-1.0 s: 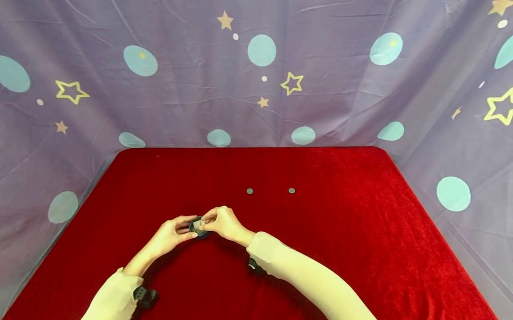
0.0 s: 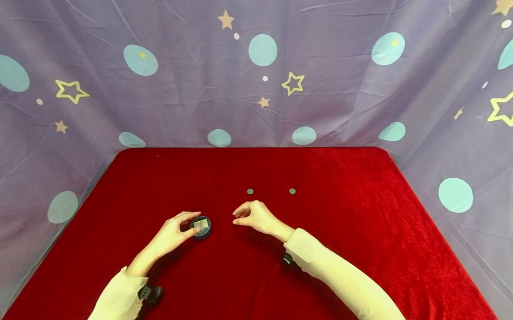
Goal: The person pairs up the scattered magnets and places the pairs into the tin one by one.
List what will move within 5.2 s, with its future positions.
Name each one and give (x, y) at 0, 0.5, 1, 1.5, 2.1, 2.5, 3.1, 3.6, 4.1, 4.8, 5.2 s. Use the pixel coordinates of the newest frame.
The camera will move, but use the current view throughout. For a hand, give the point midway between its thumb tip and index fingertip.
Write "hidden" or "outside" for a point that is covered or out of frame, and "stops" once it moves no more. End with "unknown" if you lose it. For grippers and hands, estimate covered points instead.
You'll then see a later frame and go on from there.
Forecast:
left hand: (194, 221) (206, 212) (222, 205) (232, 197) (241, 188) (246, 188) (245, 190) (245, 191) (245, 193) stops
right hand: (228, 218) (246, 215) (264, 210) (278, 204) (286, 196) (287, 193) (288, 191) (285, 192) stops

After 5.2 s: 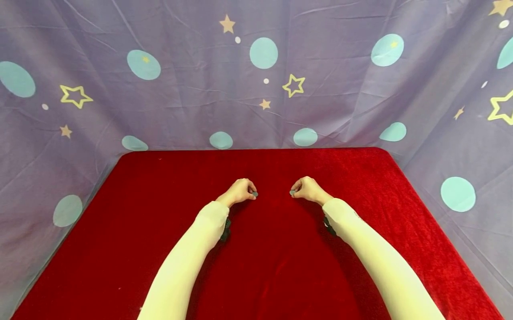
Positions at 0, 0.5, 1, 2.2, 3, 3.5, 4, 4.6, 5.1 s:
small gray disc magnet: (255, 194) (259, 195) (262, 195) (269, 197) stops
small gray disc magnet: (293, 193) (290, 193) (286, 194) (278, 196) (276, 196) stops
left hand: (251, 195) (255, 196) (258, 196) (264, 198) (266, 198) (264, 198) (257, 199) (241, 204) (223, 209)
right hand: (287, 194) (284, 195) (280, 196) (272, 198) (270, 198) (271, 196) (268, 196) stops

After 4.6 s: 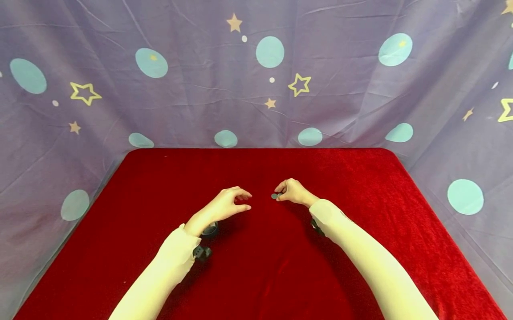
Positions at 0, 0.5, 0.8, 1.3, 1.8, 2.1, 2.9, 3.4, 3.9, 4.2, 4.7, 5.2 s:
small gray disc magnet: (274, 196) (274, 196) (274, 197) (274, 197) (274, 197) (274, 197) (275, 197) (274, 197) (267, 201) (261, 202) (250, 207) (239, 212)
small gray disc magnet: (279, 196) (277, 195) (276, 196) (275, 197) (275, 197) (275, 197) (275, 197) (275, 197) (268, 201) (262, 202) (250, 207) (239, 212)
left hand: (245, 202) (227, 207) (216, 209) (203, 216) (198, 222) (198, 223) unknown
right hand: (271, 196) (269, 197) (268, 196) (267, 198) (267, 198) (269, 199) (270, 199) (269, 198) (262, 202) (257, 204) (245, 208) (235, 214)

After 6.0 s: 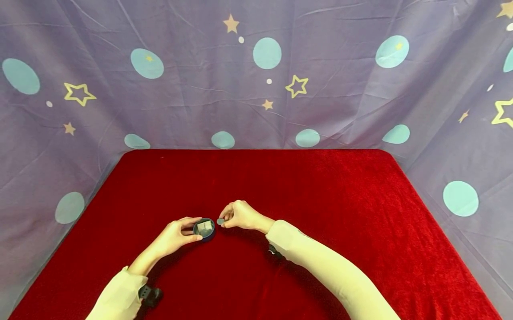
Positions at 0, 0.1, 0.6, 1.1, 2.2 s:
small gray disc magnet: (220, 221) (219, 222) (212, 225) (209, 225) hidden
small gray disc magnet: (221, 221) (220, 222) (213, 225) (210, 225) hidden
right hand: (215, 223) (214, 223) (207, 226) (204, 226) unknown

